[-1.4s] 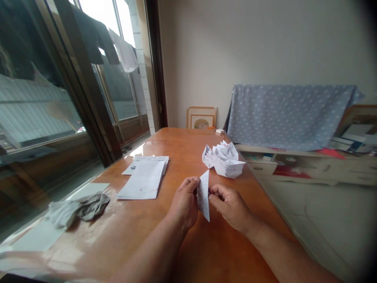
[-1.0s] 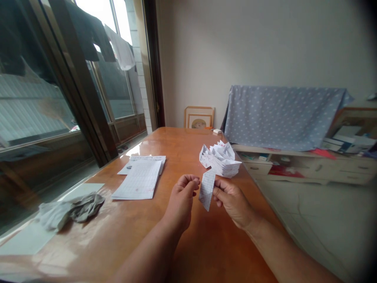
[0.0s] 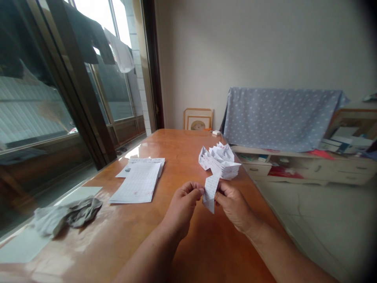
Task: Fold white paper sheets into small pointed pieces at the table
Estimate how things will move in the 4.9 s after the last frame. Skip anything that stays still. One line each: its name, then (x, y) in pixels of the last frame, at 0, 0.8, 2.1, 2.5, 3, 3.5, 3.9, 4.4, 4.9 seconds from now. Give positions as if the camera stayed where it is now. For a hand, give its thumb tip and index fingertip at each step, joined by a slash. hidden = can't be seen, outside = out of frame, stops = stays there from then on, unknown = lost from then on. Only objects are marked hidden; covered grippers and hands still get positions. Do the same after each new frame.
right hand: (210, 191)/(207, 190) (215, 189)/(210, 190) (214, 187)/(211, 188) (211, 191)/(209, 187) (210, 191)/(208, 188) (212, 188)/(209, 187) (218, 184)/(213, 187) (215, 188)/(211, 186) (214, 185)/(212, 192)

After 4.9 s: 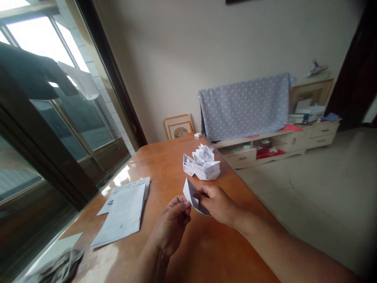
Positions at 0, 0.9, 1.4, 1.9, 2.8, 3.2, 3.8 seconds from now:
small folded white paper boat: (194, 197) (194, 200) (188, 193) (190, 196) (187, 193) (193, 203) (196, 207)
right hand: (193, 195)/(195, 201) (195, 193)/(195, 195) (197, 197)/(197, 195) (197, 196)/(198, 202) (198, 197)/(199, 201) (198, 193)/(198, 198) (195, 202)/(197, 209)

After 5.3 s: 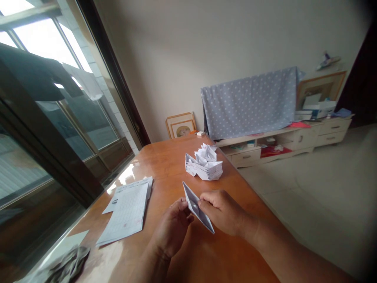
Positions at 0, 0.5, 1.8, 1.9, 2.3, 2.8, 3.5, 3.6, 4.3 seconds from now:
small folded white paper boat: (197, 208) (195, 207) (188, 200) (186, 198) (186, 197) (186, 199) (189, 197) (190, 197) (193, 190)
left hand: (187, 203)/(191, 205) (187, 203)/(191, 205) (181, 203)/(186, 202) (180, 202)/(185, 201) (180, 203)/(185, 203) (182, 202)/(185, 203) (183, 201)/(187, 201) (183, 202)/(186, 202) (187, 201)/(192, 197)
right hand: (202, 202)/(210, 214) (200, 200)/(207, 214) (194, 199)/(194, 205) (197, 199)/(194, 197) (197, 203)/(195, 204) (198, 202)/(196, 209) (198, 208)/(193, 209) (198, 209)/(192, 210) (203, 201)/(197, 201)

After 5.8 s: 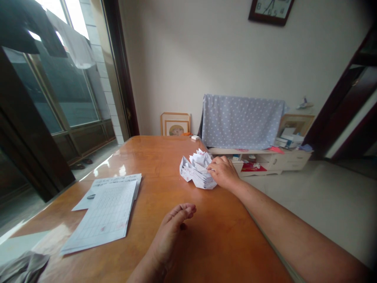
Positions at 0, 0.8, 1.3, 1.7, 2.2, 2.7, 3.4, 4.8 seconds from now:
left hand: (190, 208)/(194, 209) (189, 209)/(194, 209) (189, 209)/(194, 209) (190, 209)/(195, 209) (189, 209)/(194, 209) (183, 205)/(189, 206) (174, 198)/(177, 201) (100, 233)/(103, 224)
right hand: (210, 170)/(208, 171) (206, 181)/(202, 164) (203, 185)/(202, 167) (206, 183)/(202, 168) (225, 164)/(228, 157) (196, 205)/(190, 200) (187, 233)/(185, 237) (188, 234)/(193, 235)

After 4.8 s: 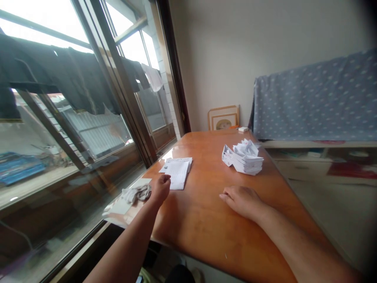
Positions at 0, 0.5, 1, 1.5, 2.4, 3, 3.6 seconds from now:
white lined paper sheet: (177, 174) (176, 174) (180, 175) (186, 176) (188, 175) (178, 172) (180, 171)
left hand: (172, 180)/(172, 177) (170, 188)/(170, 190) (173, 186)/(170, 187) (172, 187)/(172, 189) (178, 188)/(178, 186) (167, 186)/(166, 187) (199, 182)/(190, 177)

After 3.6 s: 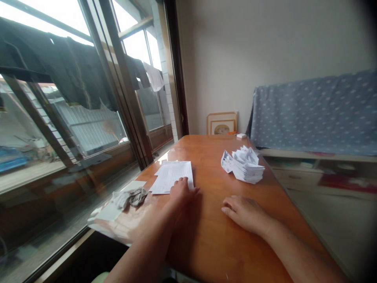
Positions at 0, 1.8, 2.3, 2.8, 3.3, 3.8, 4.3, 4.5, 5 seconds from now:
white lined paper sheet: (177, 175) (207, 200) (210, 196) (214, 203) (217, 211) (215, 209) (215, 205) (213, 205) (210, 203)
left hand: (197, 188)/(188, 182) (190, 192)/(185, 195) (199, 200)/(199, 198) (204, 210)/(201, 210) (208, 210)/(203, 209) (205, 204)/(205, 194) (217, 220)/(224, 214) (216, 220)/(223, 214) (216, 215)/(222, 211)
right hand: (225, 209)/(227, 210) (227, 211)/(227, 215) (225, 203)/(233, 211) (230, 215)/(230, 212) (234, 208)/(231, 206) (228, 205)/(228, 206) (227, 202)/(227, 201) (228, 203)/(225, 197) (224, 209)/(221, 207)

